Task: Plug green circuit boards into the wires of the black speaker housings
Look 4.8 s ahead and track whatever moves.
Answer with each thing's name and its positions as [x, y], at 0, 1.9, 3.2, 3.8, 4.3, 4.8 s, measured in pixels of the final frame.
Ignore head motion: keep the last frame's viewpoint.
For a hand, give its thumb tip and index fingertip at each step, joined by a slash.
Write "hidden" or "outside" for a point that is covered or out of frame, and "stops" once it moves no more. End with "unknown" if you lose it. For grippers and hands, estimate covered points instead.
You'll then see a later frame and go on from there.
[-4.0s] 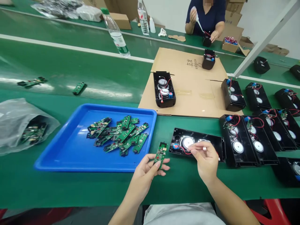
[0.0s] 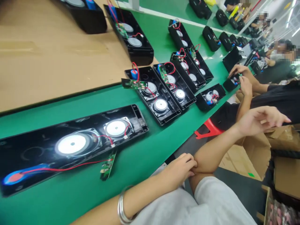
green circuit board: [108, 166] [108, 166] [73, 153] [53, 193] outside [67, 164]
left hand: [192, 176]/[195, 171] [169, 173]/[180, 165] [28, 173]/[29, 159] [17, 183]/[41, 163] outside/[26, 194] outside/[43, 164]
right hand: [245, 95]/[237, 96] [243, 118]/[228, 116] [71, 143]/[72, 150] [75, 148]/[57, 153] [8, 215]/outside [2, 197]/outside

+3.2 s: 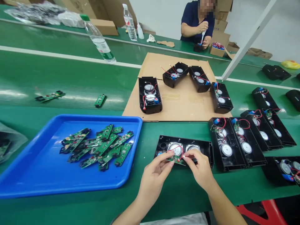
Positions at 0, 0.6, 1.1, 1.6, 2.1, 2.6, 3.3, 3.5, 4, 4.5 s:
green circuit board: [177, 159] [163, 177] [152, 187] [175, 165] [161, 177] [174, 160] [174, 160] [173, 162] [175, 158] [181, 158]
left hand: [173, 163]/[173, 156] [168, 165]/[170, 158] [165, 173]/[168, 173] [167, 168]/[177, 162] [168, 183]/[169, 176] [179, 162]/[180, 153] [178, 162]/[181, 153] [177, 162]/[180, 154] [179, 161]/[180, 152] [184, 161]/[187, 152]
right hand: [185, 156]/[182, 159] [185, 160]/[180, 158] [160, 178]/[158, 166] [163, 168]/[159, 166] [185, 162]/[179, 167] [185, 156]/[182, 162] [184, 156]/[182, 162] [183, 155]/[179, 162] [209, 163]/[203, 164] [198, 159]/[197, 163]

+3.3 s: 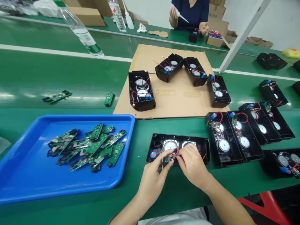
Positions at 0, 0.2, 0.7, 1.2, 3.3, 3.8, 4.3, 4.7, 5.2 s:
green circuit board: [169, 158] [168, 160] [170, 156] [176, 156] [275, 74] [240, 85] hidden hidden hidden
black speaker housing: [179, 149] [179, 149] [179, 149] [179, 149] [253, 80] [243, 90] [246, 92] stops
black speaker housing: [169, 67] [169, 67] [169, 67] [169, 67] [169, 67] [172, 64] [173, 105] [174, 148] [178, 150]
left hand: [172, 161]/[175, 151] [171, 161]/[175, 152] [173, 160]/[174, 150] [179, 160]/[182, 150] [167, 76]/[170, 77] [172, 58]/[170, 60] unknown
right hand: [179, 154]/[176, 161] [177, 153]/[174, 161] [205, 161]/[199, 162] [194, 156]/[193, 161] [248, 93]/[266, 74] [236, 94]/[245, 90] [238, 87]/[235, 83] [162, 154]/[165, 156] [138, 158]/[139, 144]

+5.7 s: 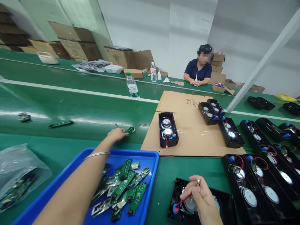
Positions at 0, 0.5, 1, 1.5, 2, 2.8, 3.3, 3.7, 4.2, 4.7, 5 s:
green circuit board: [128, 131] [96, 181] [172, 219] [168, 215] outside outside outside outside [188, 210] [189, 212] [189, 214]
left hand: [133, 131]/[131, 129] [108, 180]/[95, 188] outside/[177, 221] [169, 222]/[166, 204] outside/[176, 215] outside/[178, 216] outside/[176, 219] outside [191, 215]/[185, 205] [190, 217]/[190, 206] [191, 217]/[196, 207]
right hand: [195, 185]/[189, 180] [184, 207]/[183, 209] outside outside outside outside outside [207, 195]/[200, 195] [204, 209]/[197, 213] [199, 210]/[200, 221] [196, 209]/[195, 210]

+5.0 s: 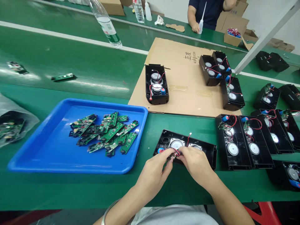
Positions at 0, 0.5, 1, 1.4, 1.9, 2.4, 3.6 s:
black speaker housing: [186, 150] [186, 150] [186, 150] [186, 150] [186, 150] [186, 150] [213, 154]
green circuit board: [171, 157] [168, 155] [168, 150] [174, 152] [175, 156] [175, 155] hidden
left hand: [170, 159]/[177, 153] [169, 158]/[169, 151] [170, 151]/[168, 144] [176, 154]/[175, 147] [175, 158]/[179, 152] [174, 156]/[180, 152] [165, 98]/[168, 103]
right hand: [178, 154]/[177, 155] [185, 143]/[188, 143] [187, 154]/[184, 156] [184, 154]/[180, 159] [185, 153]/[182, 162] [180, 156]/[181, 151] [220, 189]/[224, 142]

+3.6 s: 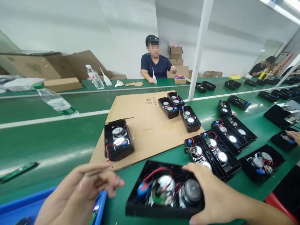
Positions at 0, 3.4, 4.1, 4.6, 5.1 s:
black speaker housing: [166, 191] [202, 147] stops
green circuit board: [18, 173] hidden outside outside outside
left hand: [94, 170]/[106, 169] outside outside outside outside
right hand: outside/[182, 170] outside outside outside outside

